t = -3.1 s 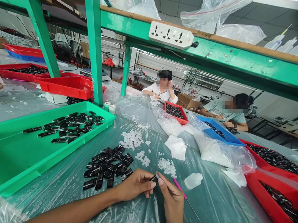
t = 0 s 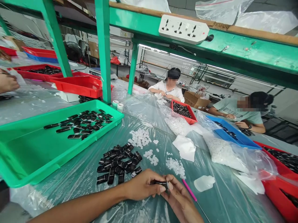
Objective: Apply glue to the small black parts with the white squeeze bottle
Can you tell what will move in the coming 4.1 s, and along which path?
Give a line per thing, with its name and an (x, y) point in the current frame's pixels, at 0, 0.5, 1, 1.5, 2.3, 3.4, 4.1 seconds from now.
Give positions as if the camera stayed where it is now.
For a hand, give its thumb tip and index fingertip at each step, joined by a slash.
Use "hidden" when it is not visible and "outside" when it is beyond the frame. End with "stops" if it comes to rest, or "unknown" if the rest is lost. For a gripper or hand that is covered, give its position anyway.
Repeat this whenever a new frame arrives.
small black plastic part: (160, 183) (163, 186) (135, 149) hidden hidden hidden hidden
small black plastic part: hidden hidden hidden hidden (127, 151) (174, 177) (170, 182)
left hand: (168, 189)/(170, 195) (173, 192)/(176, 185) (142, 154)/(142, 150) (115, 122)/(114, 109) (127, 156)/(133, 153) (178, 185)/(172, 178) (164, 182)/(167, 186)
right hand: (171, 182)/(167, 180) (179, 177)/(175, 171) (178, 182)/(174, 180) (177, 184)/(172, 184) (178, 181)/(169, 189) (178, 185)/(177, 175) (173, 188)/(174, 178)

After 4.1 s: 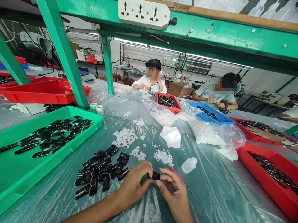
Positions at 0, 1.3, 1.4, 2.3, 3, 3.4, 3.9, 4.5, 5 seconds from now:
white squeeze bottle: (189, 165) (189, 166) (188, 166) (179, 172) (176, 177) (176, 178) (176, 181) (176, 183) (176, 183)
small black plastic part: (155, 176) (146, 171) (147, 168) (152, 174) (152, 175) (152, 176) stops
left hand: (149, 178)/(151, 181) (149, 161)/(151, 169) (148, 159)/(152, 167) (156, 178)/(159, 170) (155, 179)/(160, 171) (155, 180)/(159, 173) (155, 181)/(159, 174) (154, 181)/(158, 176) (155, 185)/(159, 180)
right hand: (158, 181)/(159, 171) (190, 168)/(192, 156) unknown

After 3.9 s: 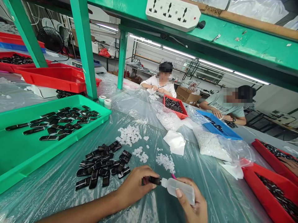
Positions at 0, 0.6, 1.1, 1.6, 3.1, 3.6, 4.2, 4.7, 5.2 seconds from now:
white squeeze bottle: (179, 190) (179, 192) (178, 193) (180, 192) (193, 173) (191, 174) (177, 190) (179, 188) (176, 188)
left hand: (157, 185)/(161, 179) (156, 186)/(160, 181) (157, 190)/(161, 185) (158, 188)/(163, 181) (160, 189)/(161, 184) (160, 189)/(162, 184) (158, 182)/(163, 176) (156, 178)/(164, 171) (155, 180)/(163, 172)
right hand: (178, 187)/(178, 184) (177, 189)/(177, 185) (175, 191)/(176, 185) (178, 188)/(179, 185) (187, 173)/(189, 167) (187, 176)/(188, 166) (180, 187)/(177, 177) (177, 186)/(174, 180) (173, 187)/(173, 181)

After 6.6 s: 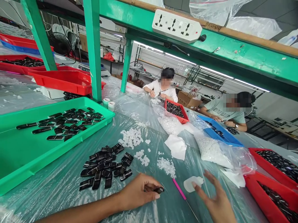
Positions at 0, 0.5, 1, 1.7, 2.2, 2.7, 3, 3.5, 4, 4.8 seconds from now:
small black plastic part: (158, 190) (159, 204) (160, 200) (159, 186) (157, 183) (153, 177) (154, 179) (155, 183) (157, 188) (158, 189)
left hand: (161, 196)/(165, 193) (159, 214)/(168, 207) (163, 210)/(168, 204) (163, 189)/(166, 195) (163, 185)/(163, 196) (159, 179)/(161, 186) (160, 182)/(162, 187) (162, 185)/(164, 193) (163, 189)/(165, 198) (163, 189)/(163, 201)

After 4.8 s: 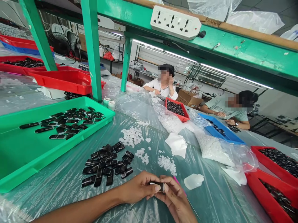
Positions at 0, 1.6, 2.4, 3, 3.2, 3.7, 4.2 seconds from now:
white squeeze bottle: (194, 181) (194, 181) (194, 181) (194, 181) (195, 182) (194, 175) (195, 174)
small black plastic part: (128, 157) (128, 157) (150, 162) (158, 163) (156, 166) (146, 161) (146, 161)
left hand: (163, 186)/(163, 197) (126, 150)/(130, 152) (150, 159)/(151, 159) (157, 160)/(158, 160) (157, 159)/(155, 162) (150, 150)/(155, 158) (147, 150)/(155, 158)
right hand: (167, 184)/(163, 183) (165, 184)/(157, 187) (168, 186)/(161, 186) (208, 178)/(211, 165) (193, 188)/(193, 173) (189, 176)/(187, 168) (204, 175)/(191, 165)

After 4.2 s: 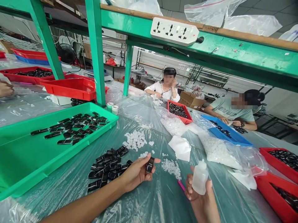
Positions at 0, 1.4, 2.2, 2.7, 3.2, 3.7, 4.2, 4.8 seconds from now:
white squeeze bottle: (200, 178) (180, 186) (180, 187) (179, 189) (179, 190) (179, 190) (179, 188) (291, 139)
small black plastic part: (150, 165) (157, 179) (157, 179) (156, 180) (156, 180) (156, 180) (156, 180) (156, 175)
left hand: (150, 154)/(159, 162) (160, 184)/(163, 179) (159, 183)/(164, 181) (159, 185)/(164, 182) (159, 184)/(164, 180) (159, 185)/(164, 182) (159, 184)/(163, 181) (159, 180)/(161, 174)
right hand: (209, 178)/(195, 169) (183, 184)/(177, 179) (181, 188)/(179, 182) (180, 188)/(179, 183) (180, 190)/(178, 183) (180, 189)/(178, 183) (182, 187)/(178, 181) (283, 141)/(266, 136)

